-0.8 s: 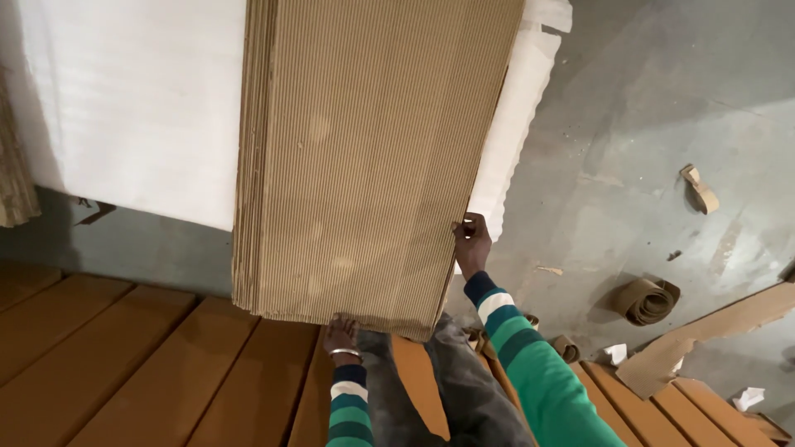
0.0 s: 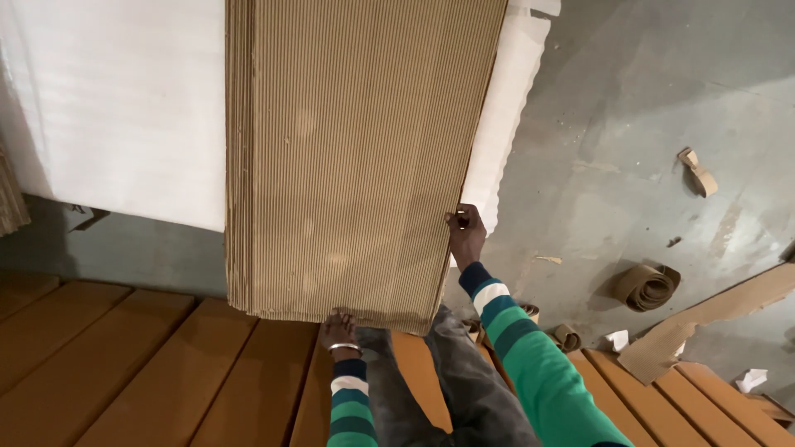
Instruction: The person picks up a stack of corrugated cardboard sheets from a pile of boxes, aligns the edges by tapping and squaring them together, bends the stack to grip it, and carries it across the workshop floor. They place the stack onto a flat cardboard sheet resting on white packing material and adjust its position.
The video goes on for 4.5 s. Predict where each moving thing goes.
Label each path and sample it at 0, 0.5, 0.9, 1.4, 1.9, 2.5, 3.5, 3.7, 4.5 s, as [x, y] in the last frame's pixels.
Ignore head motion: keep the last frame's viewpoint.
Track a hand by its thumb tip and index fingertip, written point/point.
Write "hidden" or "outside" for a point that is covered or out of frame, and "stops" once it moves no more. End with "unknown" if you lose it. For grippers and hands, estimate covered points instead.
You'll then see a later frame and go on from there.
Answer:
stack of corrugated cardboard sheets: [356, 155] [354, 156] [347, 156] [341, 146] [338, 145] [318, 144] [327, 139] [322, 141] [323, 144]
left hand: [327, 311]/[333, 314] [323, 317]/[330, 311] [328, 308]/[330, 314] [327, 288]/[327, 295] [329, 290]/[325, 294] [326, 284]/[324, 293] [322, 263]/[321, 270] [321, 267]/[328, 271] [327, 275]/[325, 278]
right hand: [448, 214]/[456, 211] [448, 214]/[456, 210] [444, 213]/[454, 210] [447, 197]/[457, 194] [449, 195]/[459, 192] [426, 236]/[426, 228] [413, 267]/[442, 246] [403, 270]/[445, 251] [424, 251]/[434, 238]

